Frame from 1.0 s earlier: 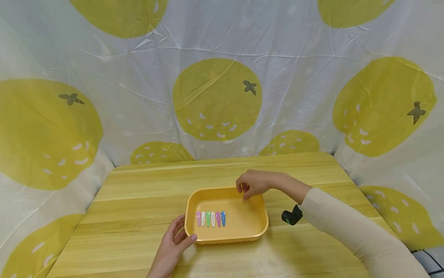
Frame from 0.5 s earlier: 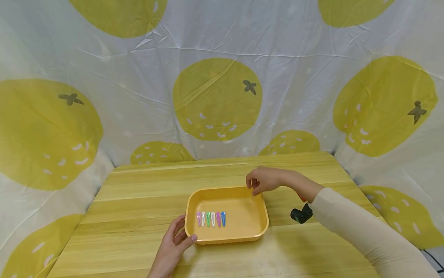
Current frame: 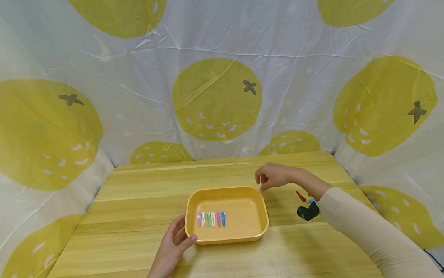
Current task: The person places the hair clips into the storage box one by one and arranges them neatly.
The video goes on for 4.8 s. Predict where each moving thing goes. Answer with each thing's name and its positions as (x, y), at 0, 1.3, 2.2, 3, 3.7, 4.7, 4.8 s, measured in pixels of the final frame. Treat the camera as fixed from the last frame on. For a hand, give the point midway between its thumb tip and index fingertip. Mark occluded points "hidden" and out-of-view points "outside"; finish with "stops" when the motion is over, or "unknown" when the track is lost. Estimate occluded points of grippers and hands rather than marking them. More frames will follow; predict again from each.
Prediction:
right hand: (256, 188) (285, 178) (290, 180) (292, 183) (295, 184) stops

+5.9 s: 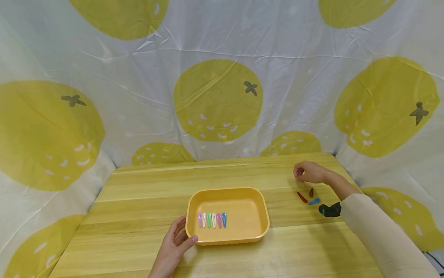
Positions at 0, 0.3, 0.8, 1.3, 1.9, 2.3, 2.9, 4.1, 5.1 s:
orange hair clip: (304, 183) (301, 182) (294, 183) (287, 184) (279, 187) (275, 188) (269, 190) (260, 194) (245, 201)
right hand: (292, 179) (289, 179) (284, 180) (276, 182) (269, 184) (266, 186) (260, 187) (249, 192) (236, 197)

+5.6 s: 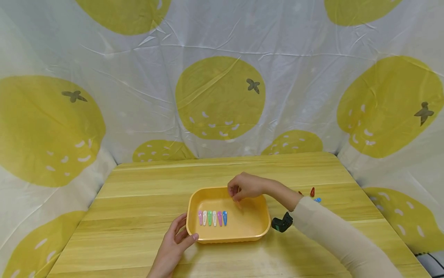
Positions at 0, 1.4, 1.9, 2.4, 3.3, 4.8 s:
orange hair clip: (239, 205) (230, 219) stops
right hand: (229, 200) (224, 212) (224, 213) (223, 214) (226, 209) (254, 189)

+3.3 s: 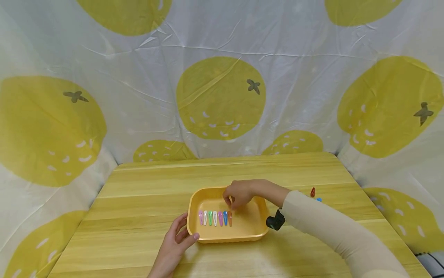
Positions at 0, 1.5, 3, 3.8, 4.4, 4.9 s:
right hand: (227, 209) (255, 189) (302, 186) (314, 196) (316, 202) (316, 202)

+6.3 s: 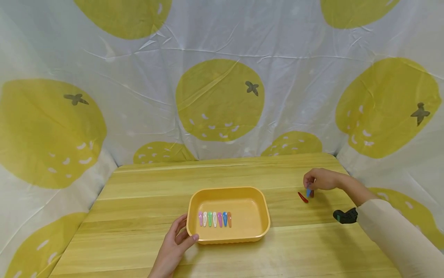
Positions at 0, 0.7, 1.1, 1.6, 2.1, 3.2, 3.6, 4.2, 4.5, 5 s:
blue hair clip: (308, 192) (297, 189) (290, 189) (283, 190) (271, 191) (241, 208) (235, 215) (235, 220) stops
right hand: (303, 190) (292, 187) (286, 187) (278, 188) (265, 189) (235, 204) (229, 211) stops

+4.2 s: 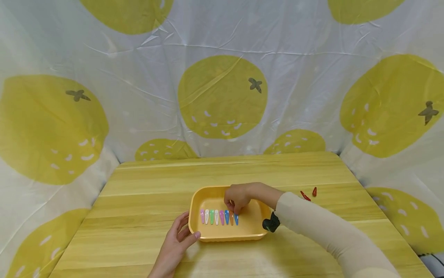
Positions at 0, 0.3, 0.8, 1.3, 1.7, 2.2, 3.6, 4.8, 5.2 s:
right hand: (231, 213) (231, 214) (231, 213) (234, 205) (241, 197) (254, 189) (300, 182) (310, 196) (308, 192)

